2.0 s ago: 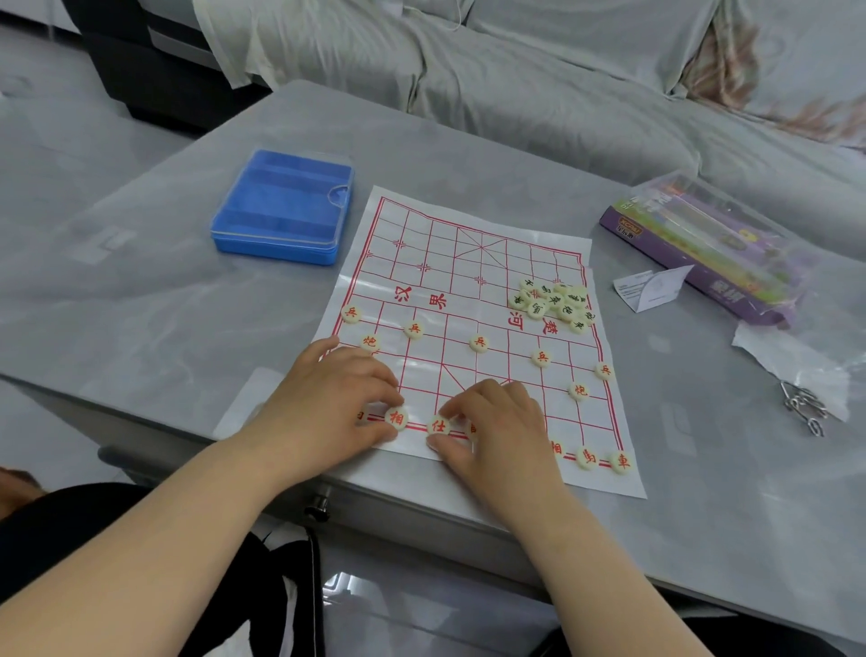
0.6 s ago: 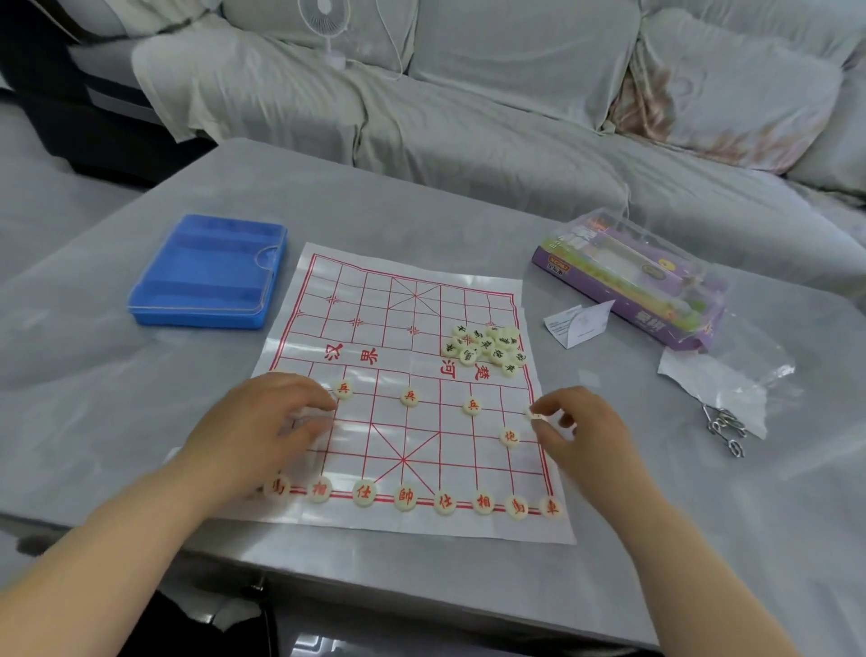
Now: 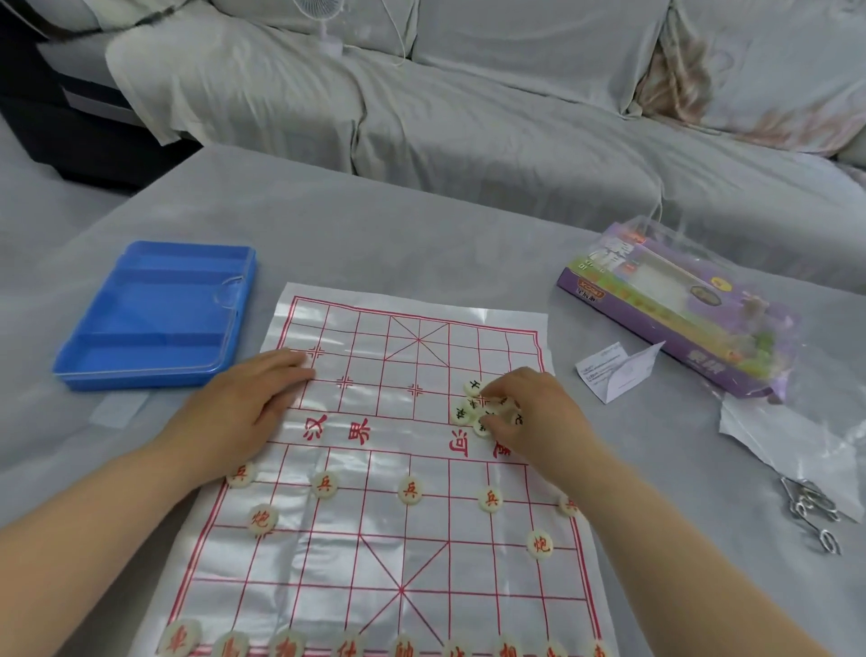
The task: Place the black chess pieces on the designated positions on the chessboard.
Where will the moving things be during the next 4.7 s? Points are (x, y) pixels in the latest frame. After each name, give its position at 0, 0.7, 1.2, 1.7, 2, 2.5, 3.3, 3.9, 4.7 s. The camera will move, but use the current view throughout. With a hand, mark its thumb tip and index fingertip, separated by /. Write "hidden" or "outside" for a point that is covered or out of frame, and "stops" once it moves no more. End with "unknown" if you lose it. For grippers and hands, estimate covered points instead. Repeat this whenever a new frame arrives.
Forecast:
black soldier chess piece: (474, 387) (474, 387) (474, 387) (474, 387) (427, 402) (411, 382) (289, 376) (271, 379) (278, 375)
black chariot chess piece: hidden hidden hidden (453, 407) (443, 401) (427, 392) stops
left hand: (295, 384)/(320, 353) (263, 382)/(282, 354) (271, 386)/(279, 352) (269, 390)/(276, 356) (268, 387)/(278, 356) (271, 383)/(279, 350) (277, 382)/(273, 323) (284, 388)/(271, 311) (275, 398)/(265, 310)
right hand: (478, 402)/(471, 378) (461, 415)/(439, 396) (461, 415)/(456, 395) (452, 397)/(449, 388) (434, 386)/(422, 384) (404, 380)/(402, 353) (289, 370)/(270, 350) (283, 368)/(273, 347) (274, 375)/(263, 339)

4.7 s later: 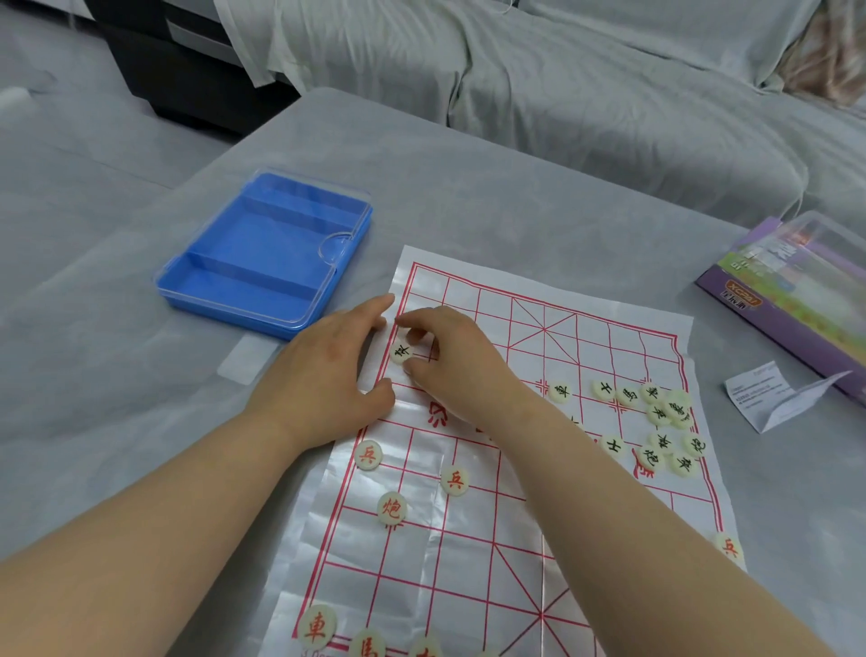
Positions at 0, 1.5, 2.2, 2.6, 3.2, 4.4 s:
black soldier chess piece: hidden (568, 423) (466, 366) stops
black chariot chess piece: (560, 392) (560, 392) (560, 392) (560, 392) (562, 392) (422, 271)
left hand: (399, 375)/(397, 278) (419, 380)/(404, 301) (422, 377)/(406, 296) (421, 382)/(404, 304) (421, 383)/(403, 307) (421, 373)/(411, 294)
right hand: (400, 351)/(387, 308) (548, 421)/(555, 395) (445, 363)/(454, 335) (596, 401)/(586, 371) (539, 386)/(546, 363) (423, 271)/(414, 242)

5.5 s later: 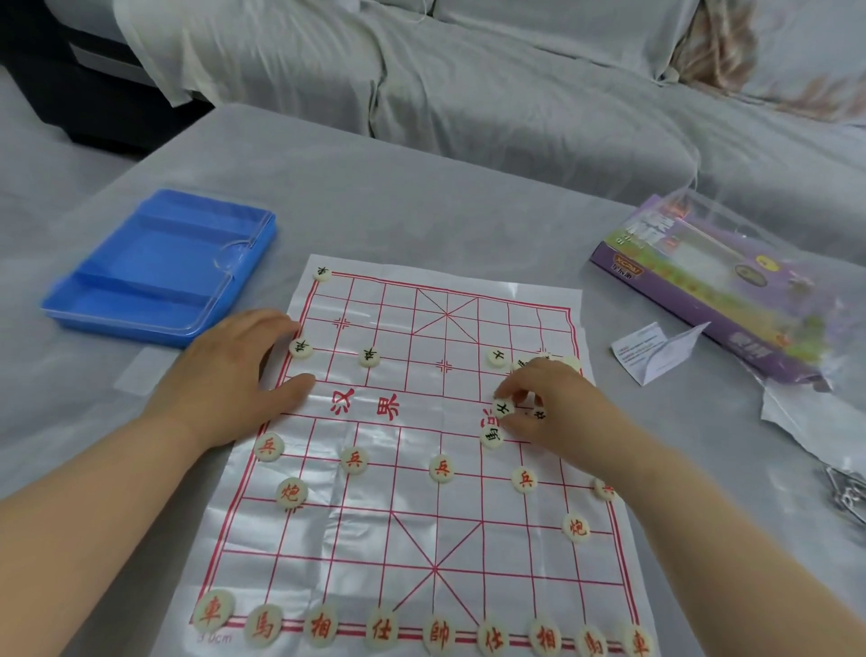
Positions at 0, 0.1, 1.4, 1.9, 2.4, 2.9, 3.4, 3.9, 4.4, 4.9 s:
black advisor chess piece: (502, 408) (501, 409) (408, 283) stops
black horse chess piece: (492, 435) (492, 435) (492, 435) (492, 435) (492, 435) (492, 435) (492, 435) (486, 431) (445, 366) (446, 352)
right hand: (491, 410)/(480, 384) (489, 415)/(478, 379) (426, 283)/(392, 271) (395, 284)/(404, 271) (393, 284)/(410, 271) (410, 288)/(410, 260) (430, 288)/(430, 266) (474, 429)/(450, 408) (421, 364)/(439, 348) (432, 351)/(435, 335)

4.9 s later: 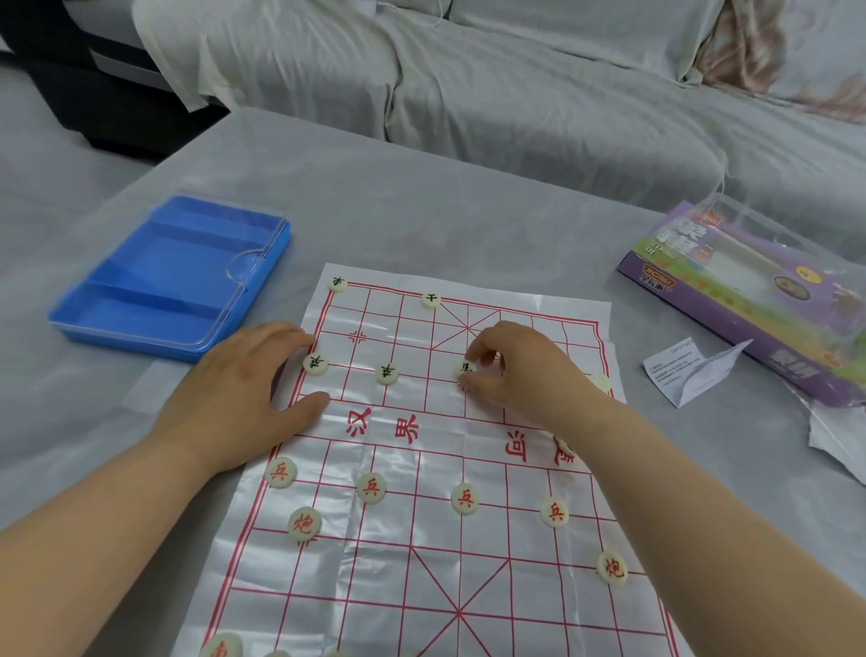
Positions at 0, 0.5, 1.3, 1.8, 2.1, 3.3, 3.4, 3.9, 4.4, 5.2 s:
black horse chess piece: (467, 368) (426, 288) (367, 286) stops
black advisor chess piece: (520, 374) (520, 374) (520, 374) (520, 374) (520, 374) (520, 374) (520, 374) (520, 374) (523, 374) (457, 366)
right hand: (452, 368)/(455, 349) (419, 287)/(420, 272) (358, 284)/(366, 269) (369, 282)/(359, 267) (356, 283)/(371, 269) (429, 292)/(423, 271) (473, 315)/(466, 293) (563, 397)/(553, 370) (513, 369)/(512, 346) (448, 371)/(448, 337)

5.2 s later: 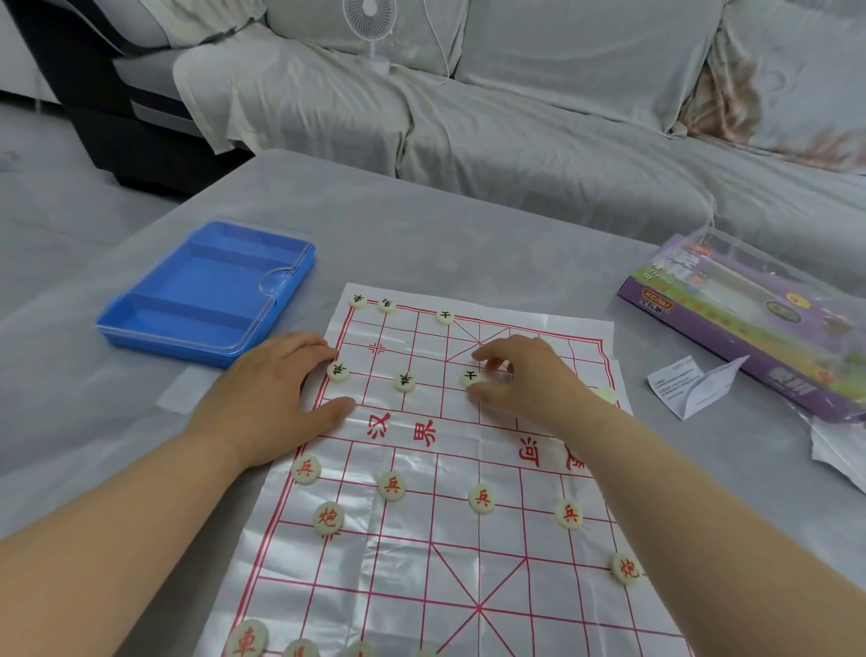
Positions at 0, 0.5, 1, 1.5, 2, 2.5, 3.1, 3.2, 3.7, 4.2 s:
black advisor chess piece: (471, 378) (543, 338) (511, 326) stops
black cannon chess piece: (580, 449) (580, 449) (580, 449) (580, 449) (580, 449) (580, 445) (482, 392) (479, 395) (477, 393) (388, 342)
right hand: (463, 381)/(462, 351) (538, 339)/(531, 323) (502, 325)/(500, 313) (501, 328)/(509, 314) (578, 425)/(561, 404) (563, 442)/(551, 415) (465, 386)/(474, 367) (458, 392)/(468, 368) (465, 392)/(458, 372) (388, 339)/(373, 324)

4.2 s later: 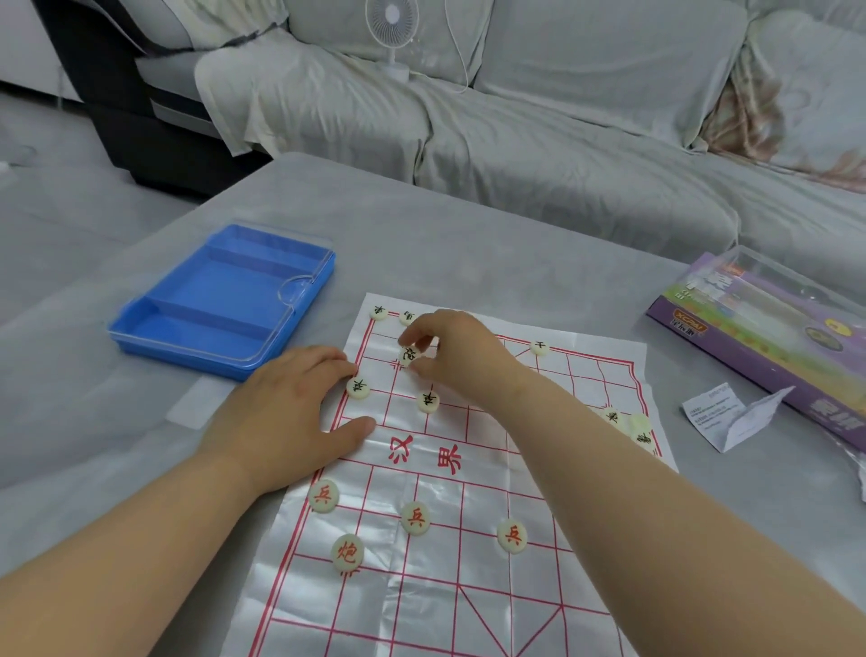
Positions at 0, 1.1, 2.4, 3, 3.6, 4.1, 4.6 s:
black horse chess piece: (589, 419) (589, 419) (589, 419) (561, 401) (540, 408) (565, 383) (495, 361)
right hand: (411, 353)/(395, 337) (391, 365)/(392, 344) (594, 419)/(587, 390) (553, 395)/(539, 372) (528, 404)/(528, 375) (561, 379)/(548, 361) (489, 357)/(484, 343)

